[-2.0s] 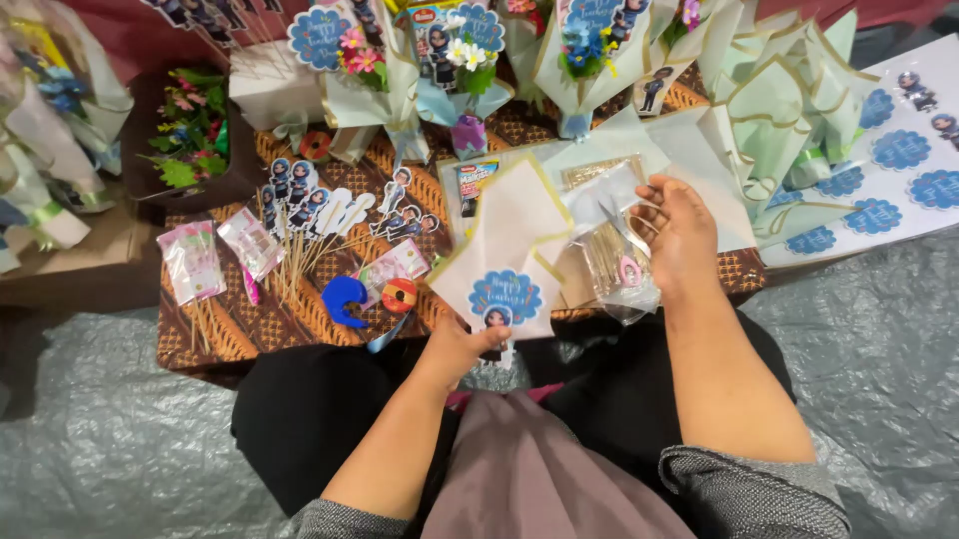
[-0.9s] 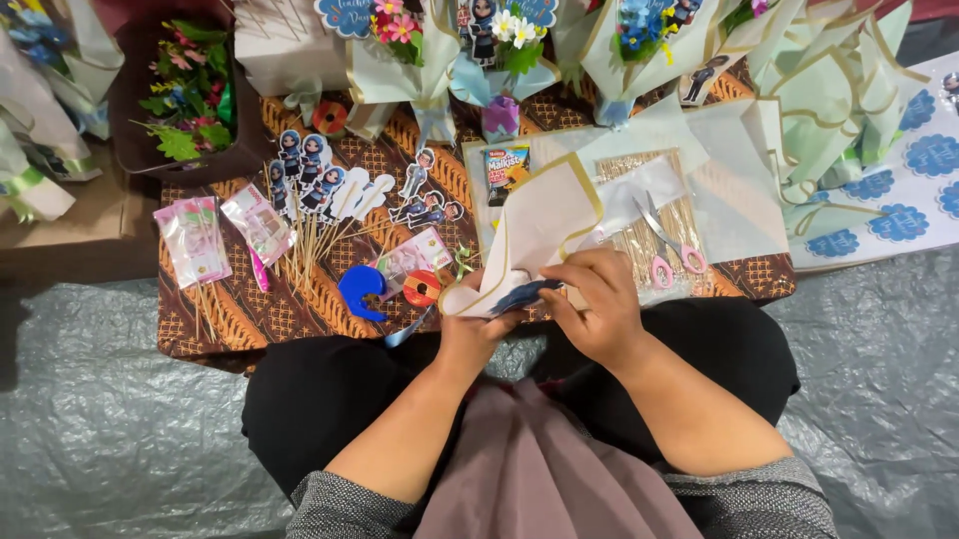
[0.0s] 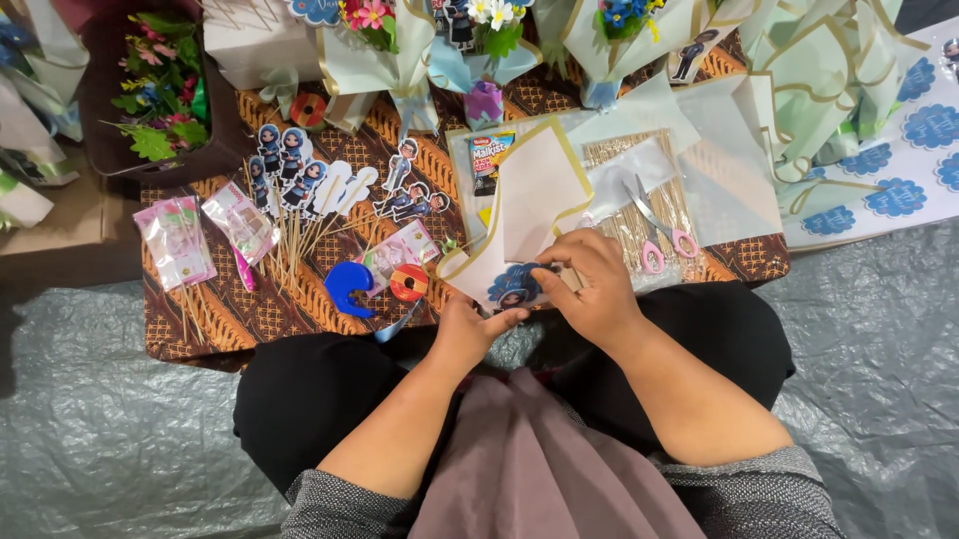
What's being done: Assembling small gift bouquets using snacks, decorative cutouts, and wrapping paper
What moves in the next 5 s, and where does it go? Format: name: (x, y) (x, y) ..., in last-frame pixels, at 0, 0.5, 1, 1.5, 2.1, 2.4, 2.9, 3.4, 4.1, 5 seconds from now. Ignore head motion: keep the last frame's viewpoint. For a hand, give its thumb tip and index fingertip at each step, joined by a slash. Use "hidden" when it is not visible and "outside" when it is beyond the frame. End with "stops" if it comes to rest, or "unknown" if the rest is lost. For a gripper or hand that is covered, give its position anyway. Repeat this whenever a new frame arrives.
white gold-edged bouquet wrapper with blue label: (521, 225) (521, 230) (516, 219) (474, 209) (331, 223) outside outside outside outside outside
left hand: (529, 323)/(500, 289) (530, 317)/(497, 297) (515, 297)/(506, 288) (504, 308)/(482, 272) (345, 231)/(331, 201) (51, 244)/(19, 233) (30, 255)/(29, 257) (56, 237)/(61, 237) (13, 240)/(30, 246) (7, 240)/(34, 249)
right hand: (531, 267)/(538, 260) (534, 273)/(542, 266) (542, 255)/(548, 234) (557, 257)/(578, 203) (469, 297)/(491, 207) (452, 245)/(456, 218) (296, 264)/(288, 257) (87, 135)/(79, 133) (150, 71)/(172, 64) (82, 34)/(81, 32)

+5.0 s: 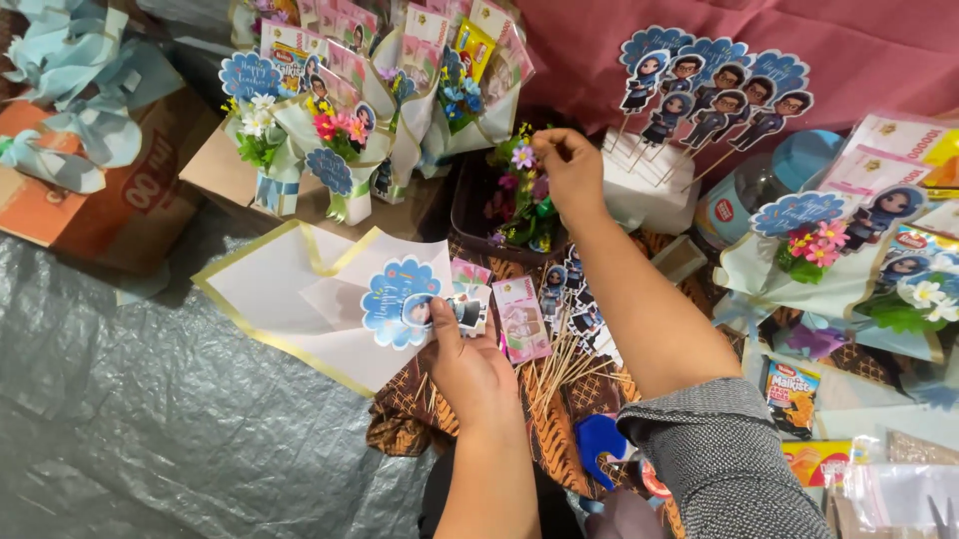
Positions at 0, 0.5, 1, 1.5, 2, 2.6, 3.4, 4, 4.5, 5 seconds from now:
white gold-edged bouquet wrapper with blue label: (333, 299) (366, 267) (436, 241) (316, 281) (310, 290) (383, 325) outside outside outside outside
purple artificial flower sprig: (521, 172) (530, 168) (498, 236) (373, 229) (369, 237) (463, 270) outside outside outside outside
purple artificial flower sprig: hidden hidden hidden hidden (531, 166) (615, 322) (707, 378) stops
left hand: (433, 299)/(426, 302) (426, 300)/(434, 279) (481, 326)/(487, 281) (408, 333)/(394, 302) (402, 322)/(396, 303) (441, 370)/(455, 319) outside outside stops
right hand: (537, 142)/(537, 140) (583, 129)/(584, 131) (502, 208)/(498, 200) (525, 223)/(488, 226) (561, 162)/(553, 155) (614, 342)/(634, 293) outside outside outside outside

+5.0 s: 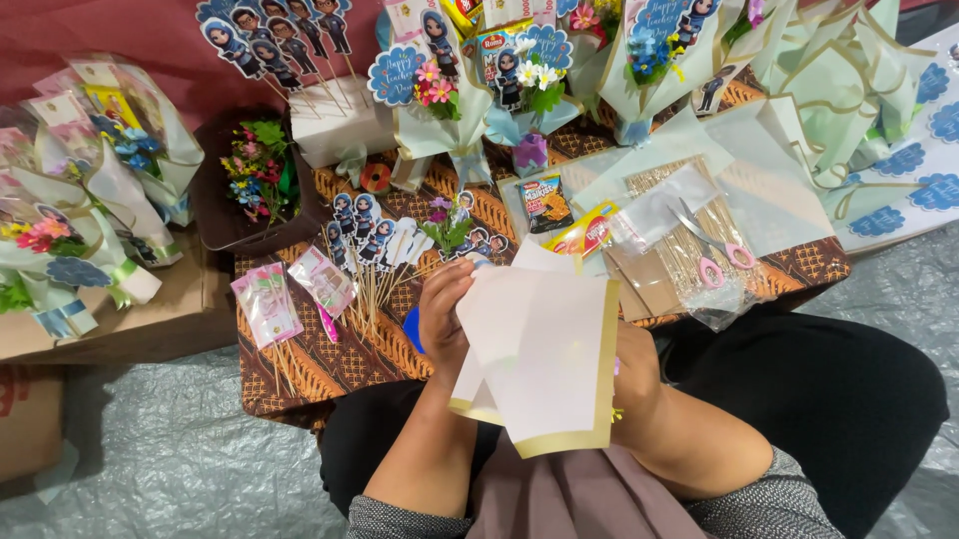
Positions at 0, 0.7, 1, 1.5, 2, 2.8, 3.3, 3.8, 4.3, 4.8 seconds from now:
white gold-edged bouquet wrapper with blue label: (536, 352) (506, 285) (510, 273) (528, 236) (511, 217) (295, 208) (317, 194) (356, 253) (470, 356) (449, 377)
purple artificial flower sprig: (616, 392) (514, 305) (516, 298) (532, 256) (516, 242) (284, 223) (312, 212) (362, 283) hidden hidden
purple artificial flower sprig: (445, 225) (445, 225) (445, 225) (445, 225) (445, 225) (445, 225) (450, 218) (526, 172) (573, 433) (535, 466)
left hand: (490, 295)/(476, 278) (514, 298)/(488, 255) (519, 295)/(491, 257) (530, 304)/(508, 281) (512, 300)/(492, 281) (374, 271)/(353, 249) (383, 266)/(361, 251) (386, 279)/(384, 245) (440, 292)/(413, 267) (440, 305)/(408, 283)
right hand: (539, 363)/(552, 362) (529, 310)/(536, 324) (517, 311)/(537, 313) (531, 275)/(551, 281) (521, 257)/(524, 273) (496, 294)/(495, 283) (442, 243)/(466, 249) (513, 201)/(518, 197) (530, 413)/(519, 378) (513, 404)/(506, 395)

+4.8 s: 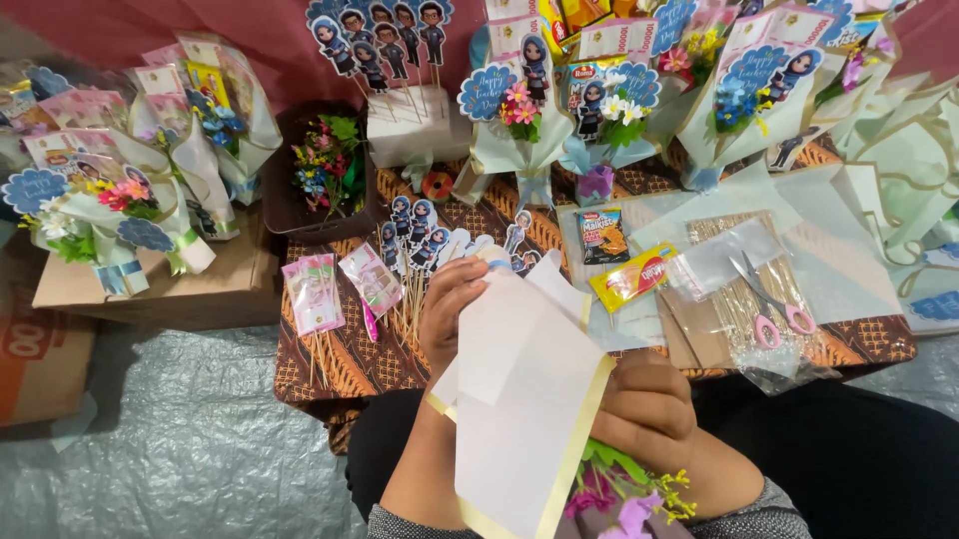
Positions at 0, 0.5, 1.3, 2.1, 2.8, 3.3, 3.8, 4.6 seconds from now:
white gold-edged bouquet wrapper with blue label: (517, 389) (516, 402) (520, 403) (523, 315) (553, 398) (567, 394) (561, 260) (561, 244)
purple artificial flower sprig: hidden hidden hidden (521, 351) hidden hidden (551, 282) (557, 259)
purple artificial flower sprig: (622, 494) (603, 478) (611, 470) (600, 338) (651, 481) (682, 462) (626, 279) (615, 256)
left hand: (514, 316)/(490, 290) (509, 315)/(487, 290) (505, 300)/(492, 290) (526, 322)/(520, 277) (537, 335)/(531, 300) (538, 333)/(534, 302) (554, 326)/(539, 298) (570, 335)/(546, 299)
right hand: (582, 427)/(581, 416) (576, 418)/(578, 413) (577, 411)/(580, 408) (578, 325)/(602, 333) (607, 395)/(606, 391) (583, 408)/(603, 383) (579, 298)/(607, 308) (590, 284)/(617, 282)

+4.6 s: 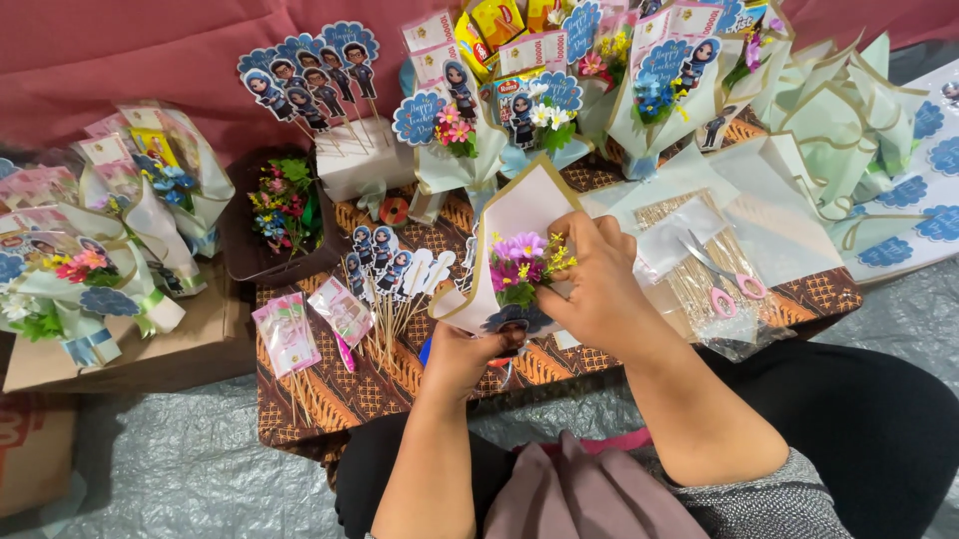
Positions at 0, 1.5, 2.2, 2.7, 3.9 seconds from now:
white gold-edged bouquet wrapper with blue label: (509, 255) (511, 244) (533, 256) (469, 261) (328, 297)
purple artificial flower sprig: (508, 269) (505, 246) (529, 250) (450, 251) (342, 335)
purple artificial flower sprig: (532, 258) (529, 237) (548, 243) (467, 240) hidden
left hand: (530, 340)/(504, 309) (529, 331)/(510, 316) (543, 335)/(520, 323) (501, 319)/(498, 321) (324, 287)/(297, 268)
right hand: (530, 288)/(553, 282) (567, 270)/(553, 275) (539, 283)/(561, 283) (609, 275)/(612, 264) (494, 339)/(489, 336)

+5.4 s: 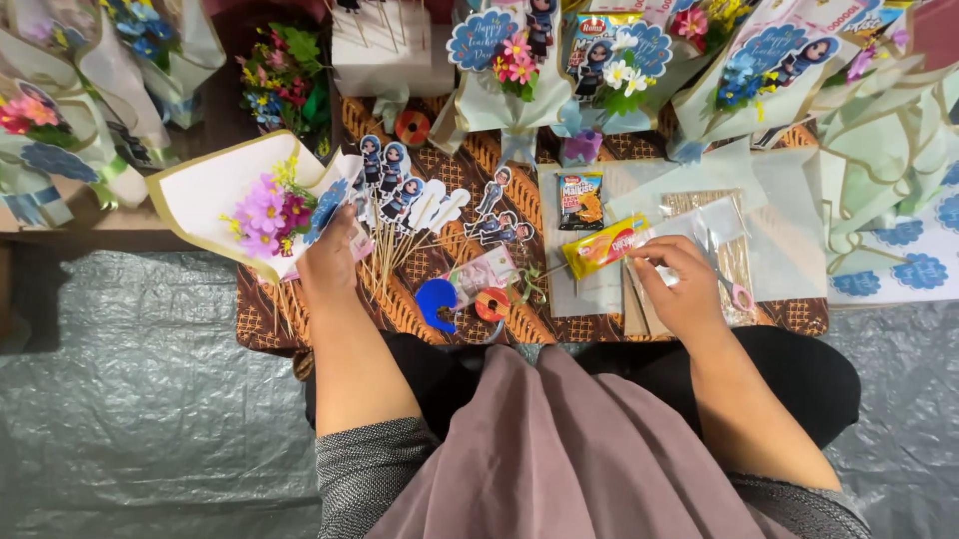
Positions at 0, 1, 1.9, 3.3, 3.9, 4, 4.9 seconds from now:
white gold-edged bouquet wrapper with blue label: (247, 202) (109, 254) (102, 239) (448, 265) (432, 256) (425, 241) (593, 378)
purple artificial flower sprig: (262, 232) (130, 275) (109, 262) (437, 316) (416, 297) (408, 272) hidden
purple artificial flower sprig: (270, 205) (123, 246) (101, 233) (452, 317) (440, 291) (439, 258) hidden
yellow snack packet on a skewer: (605, 246) (605, 246) (605, 246) (602, 252) (644, 220) (665, 211) (781, 493)
left hand: (359, 214)/(334, 201) (247, 223)/(236, 231) (250, 213)/(245, 218) (443, 245)/(436, 210) (442, 246)/(439, 206) (440, 244)/(444, 205) (578, 333)/(580, 296)
right hand: (636, 261)/(633, 253) (441, 249)/(436, 245) (578, 211)/(570, 204) (627, 252)/(632, 219) (659, 234)/(669, 212) (668, 229)/(692, 201) (918, 525)/(927, 524)

